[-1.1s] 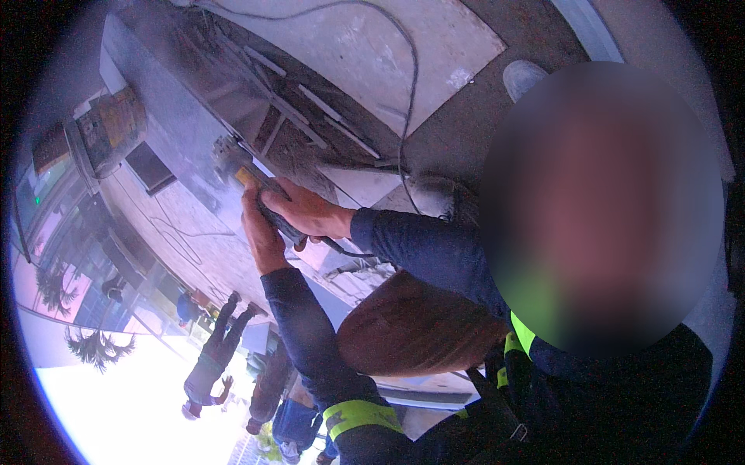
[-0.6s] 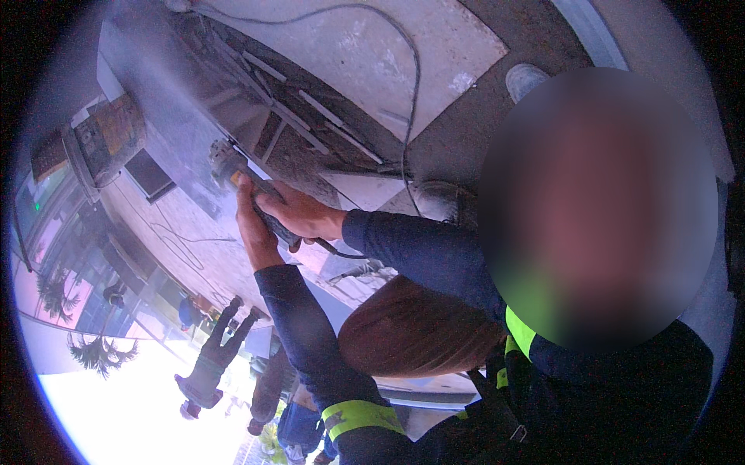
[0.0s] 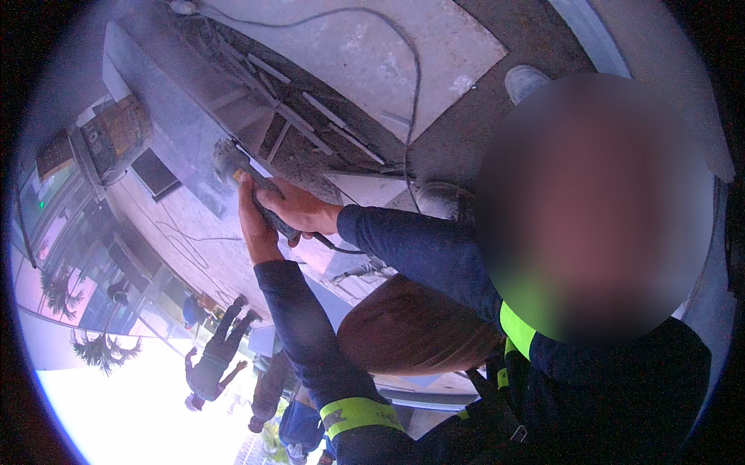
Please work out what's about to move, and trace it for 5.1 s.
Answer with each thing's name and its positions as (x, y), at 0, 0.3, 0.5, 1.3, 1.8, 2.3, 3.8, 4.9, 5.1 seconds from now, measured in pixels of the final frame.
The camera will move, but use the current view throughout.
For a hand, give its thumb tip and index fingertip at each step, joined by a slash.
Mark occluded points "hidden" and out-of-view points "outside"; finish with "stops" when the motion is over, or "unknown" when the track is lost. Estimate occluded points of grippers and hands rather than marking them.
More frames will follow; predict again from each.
corded angle grinder: (253, 187) (255, 194) (257, 196) (266, 202) (254, 190) (255, 189) (257, 198) (261, 205) (263, 207)
left hand: (240, 179)/(262, 175) (242, 187)/(264, 183) (243, 189)/(266, 187) (253, 197)/(275, 192) (243, 184)/(264, 181) (241, 182)/(262, 177) (244, 191)/(264, 186) (249, 197)/(269, 190) (250, 199)/(269, 193)
right hand: (257, 195)/(261, 191) (262, 201)/(264, 196) (264, 204)/(266, 201) (272, 213)/(275, 208) (261, 198)/(265, 193) (260, 196)/(262, 194) (264, 206)/(268, 201) (268, 211)/(270, 203) (271, 215)/(272, 206)

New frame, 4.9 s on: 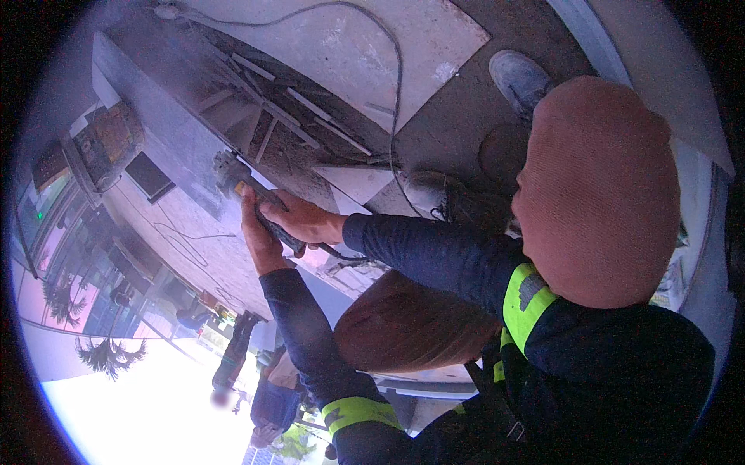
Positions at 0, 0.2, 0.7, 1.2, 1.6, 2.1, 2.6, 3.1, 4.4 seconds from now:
corded angle grinder: (256, 199) (258, 201) (269, 203) (274, 215) (271, 216) (268, 208) (256, 200) (252, 190) (260, 366)
left hand: (244, 191)/(265, 184) (245, 193)/(265, 186) (253, 202)/(275, 196) (260, 214)/(284, 208) (260, 213)/(280, 206) (257, 205)/(279, 200) (246, 195)/(269, 189) (241, 187)/(260, 180) (272, 368)/(267, 329)
right hand: (263, 205)/(265, 196) (266, 208)/(267, 199) (275, 221)/(275, 213) (283, 228)/(285, 217) (282, 227)/(286, 217) (277, 217)/(280, 206) (267, 207)/(266, 203) (256, 195)/(258, 199) (322, 376)/(272, 334)

